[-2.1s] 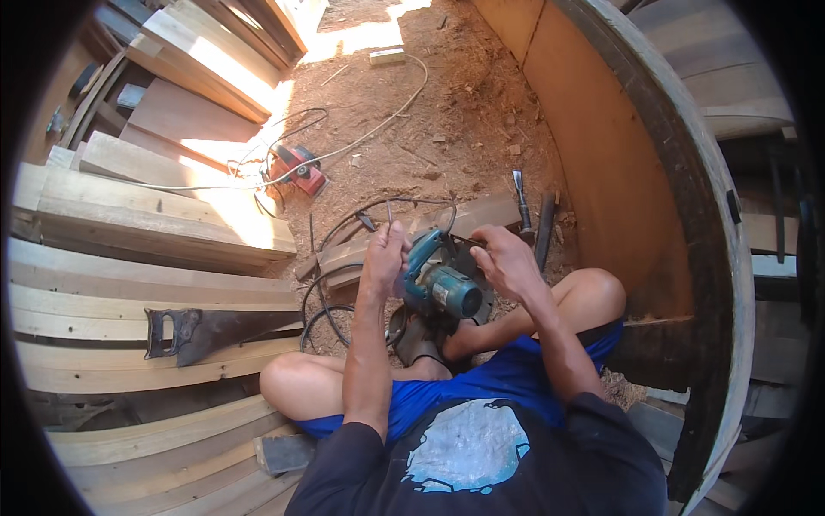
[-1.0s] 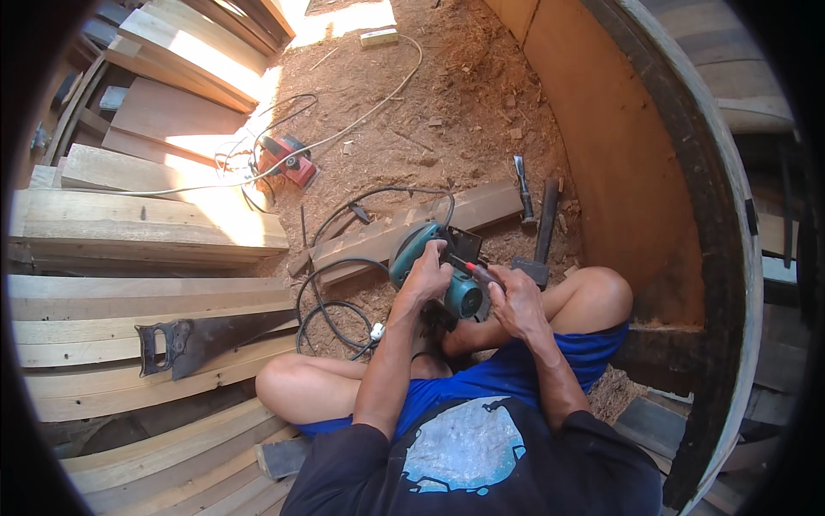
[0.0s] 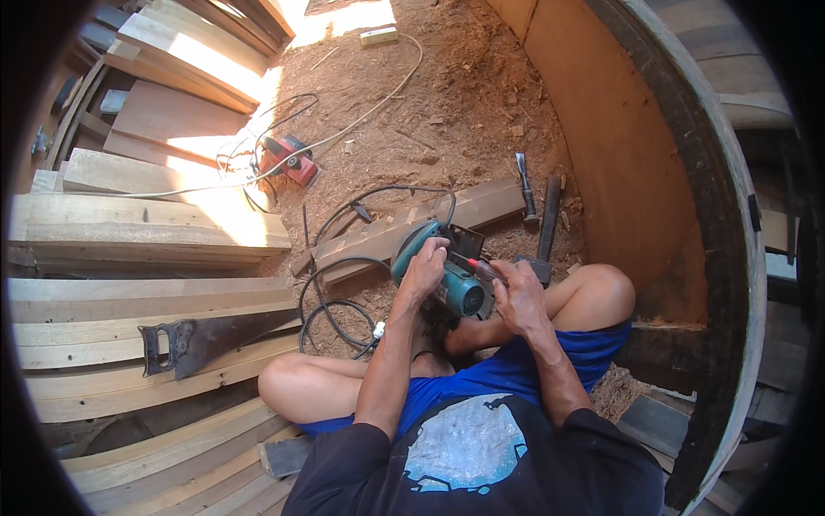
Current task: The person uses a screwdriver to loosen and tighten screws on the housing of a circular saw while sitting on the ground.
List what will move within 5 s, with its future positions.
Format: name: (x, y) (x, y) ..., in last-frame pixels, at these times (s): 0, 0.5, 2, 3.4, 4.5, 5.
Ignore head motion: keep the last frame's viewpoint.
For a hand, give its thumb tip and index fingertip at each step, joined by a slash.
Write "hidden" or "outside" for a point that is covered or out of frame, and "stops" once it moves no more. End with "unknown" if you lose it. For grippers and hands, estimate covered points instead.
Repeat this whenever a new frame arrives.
red-handled screwdriver: (480, 267) (482, 266) (480, 260) (482, 265) (487, 248) (494, 264)
left hand: (440, 249)/(444, 242) (440, 248)/(443, 242) (438, 243)/(442, 237) (438, 245)/(443, 242) (480, 272)/(489, 243) (492, 273)/(498, 255)
right hand: (497, 282)/(495, 262) (502, 273)/(502, 265) (496, 272)/(497, 259) (499, 277)/(501, 263) (489, 269)/(496, 246) (497, 270)/(504, 260)

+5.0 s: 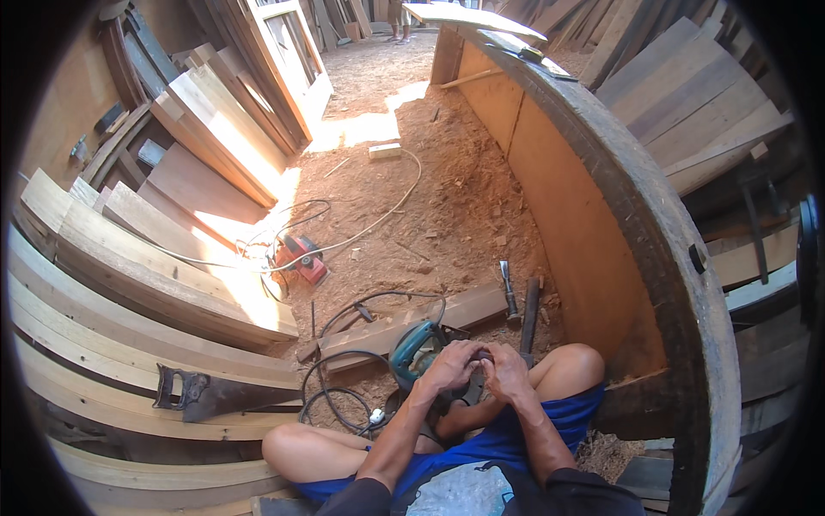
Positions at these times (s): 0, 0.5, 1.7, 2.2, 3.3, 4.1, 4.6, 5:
red-handled screwdriver: (478, 355) (480, 353) (484, 354) (468, 357) (457, 363) (427, 377) (416, 375) (419, 370)
left hand: (477, 363)/(482, 347) (476, 363)/(479, 347) (481, 362)/(482, 349) (414, 326)/(411, 313) (392, 333)/(413, 337) stops
right hand: (480, 359)/(487, 351) (484, 357)/(486, 347) (494, 358)/(494, 348) (489, 365)/(488, 357) (483, 370)/(473, 362) (445, 383)/(440, 372) (431, 395)/(425, 377) (432, 380)/(431, 358)

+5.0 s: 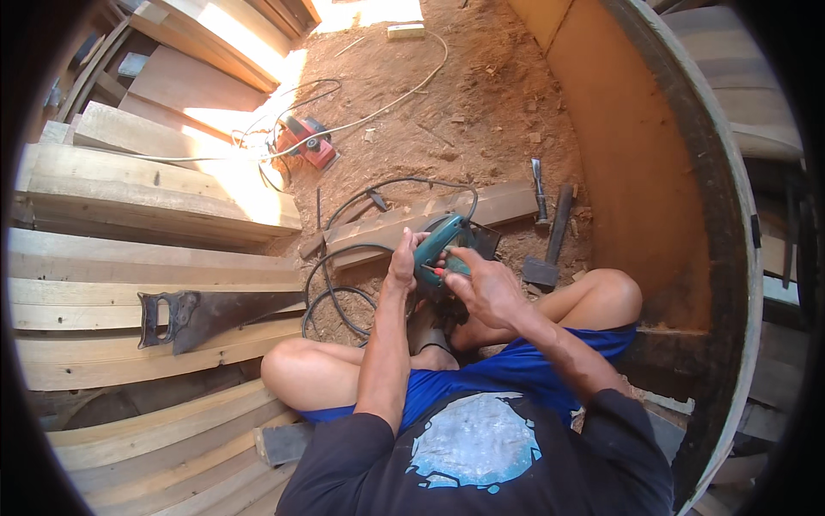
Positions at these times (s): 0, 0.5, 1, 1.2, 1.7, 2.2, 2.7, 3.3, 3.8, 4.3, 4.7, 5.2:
left hand: (406, 225)/(436, 235) (399, 225)/(431, 235) (397, 227)/(427, 235) (398, 235)/(419, 240) (405, 247)/(422, 248) (397, 252)/(417, 245) (403, 252)/(415, 250) (408, 255)/(413, 252) (408, 256)/(411, 254) (407, 256)/(412, 253) (405, 256)/(416, 252) (395, 256)/(418, 243)
right hand: (457, 287)/(456, 260) (454, 295)/(455, 282) (452, 297)/(454, 289) (448, 292)/(449, 281) (460, 312)/(458, 288) (458, 281)/(458, 273) (452, 283)/(451, 263) (445, 285)/(445, 268) (446, 303)/(441, 284) (453, 296)/(444, 282) (456, 270)/(460, 267) (462, 293)/(461, 275)

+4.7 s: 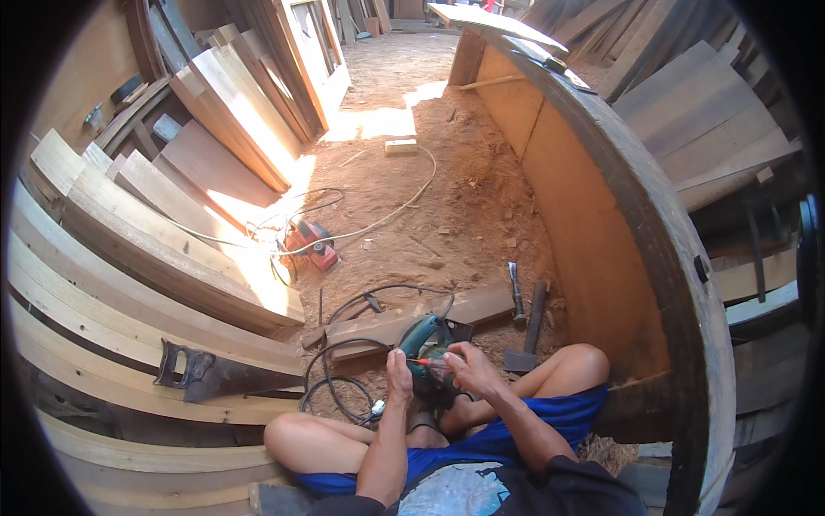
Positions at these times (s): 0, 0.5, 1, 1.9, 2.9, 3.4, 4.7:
right hand: (442, 358)/(445, 357) (447, 378)/(446, 363) (435, 382)/(437, 372) (441, 378)/(443, 376) (443, 373)/(441, 368) (445, 368)/(445, 362) (443, 381)/(447, 372)

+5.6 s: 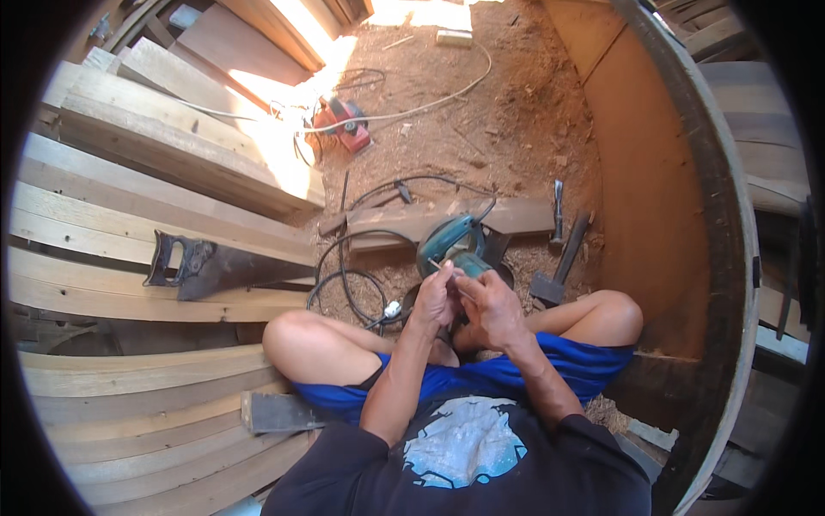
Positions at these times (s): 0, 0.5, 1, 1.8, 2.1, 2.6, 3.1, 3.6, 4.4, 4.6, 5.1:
red-handled screwdriver: (456, 276) (464, 279) (461, 280) (459, 281) (456, 280) (477, 268) (477, 267) (481, 264) stops
left hand: (445, 263)/(460, 271) (444, 268)/(452, 266) (444, 267)/(447, 266) (425, 269)/(420, 260) (424, 266)/(428, 258) (423, 265)/(424, 259) stops
right hand: (464, 301)/(460, 276) (478, 290)/(482, 268) (476, 300)/(482, 278) (478, 298)/(477, 280) (474, 297)/(472, 282) (493, 288)/(491, 275) (496, 284)/(494, 272) (501, 281)/(497, 272) stops

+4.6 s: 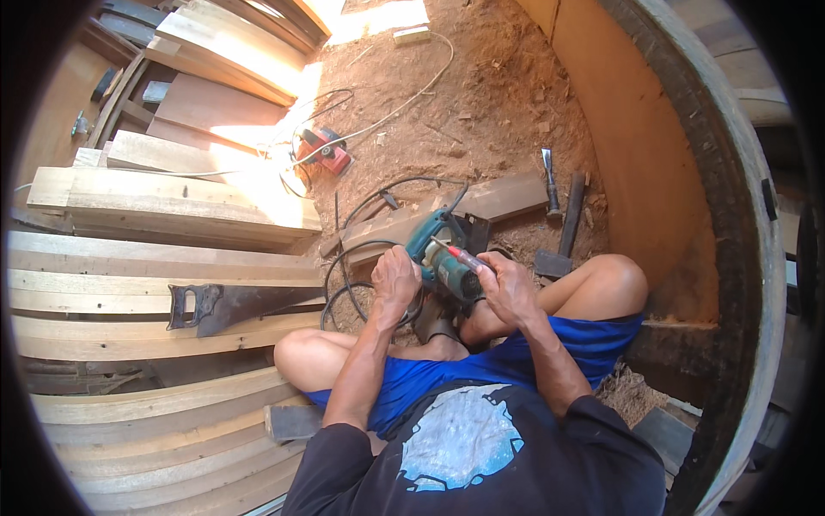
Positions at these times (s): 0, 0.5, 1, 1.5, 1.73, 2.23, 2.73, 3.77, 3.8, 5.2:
red-handled screwdriver: (462, 255) (462, 259) (463, 260) (459, 264) (460, 264) (450, 277) (438, 278) (438, 275) (438, 275) (452, 270)
right hand: (481, 268)/(479, 259) (480, 271)/(481, 260) (482, 273)/(482, 262) (477, 275)/(479, 266) (475, 277)/(478, 263) (468, 291)/(466, 272) (456, 293)/(449, 273) (457, 292)/(448, 273) (458, 290)/(450, 272) (470, 283)/(465, 265)

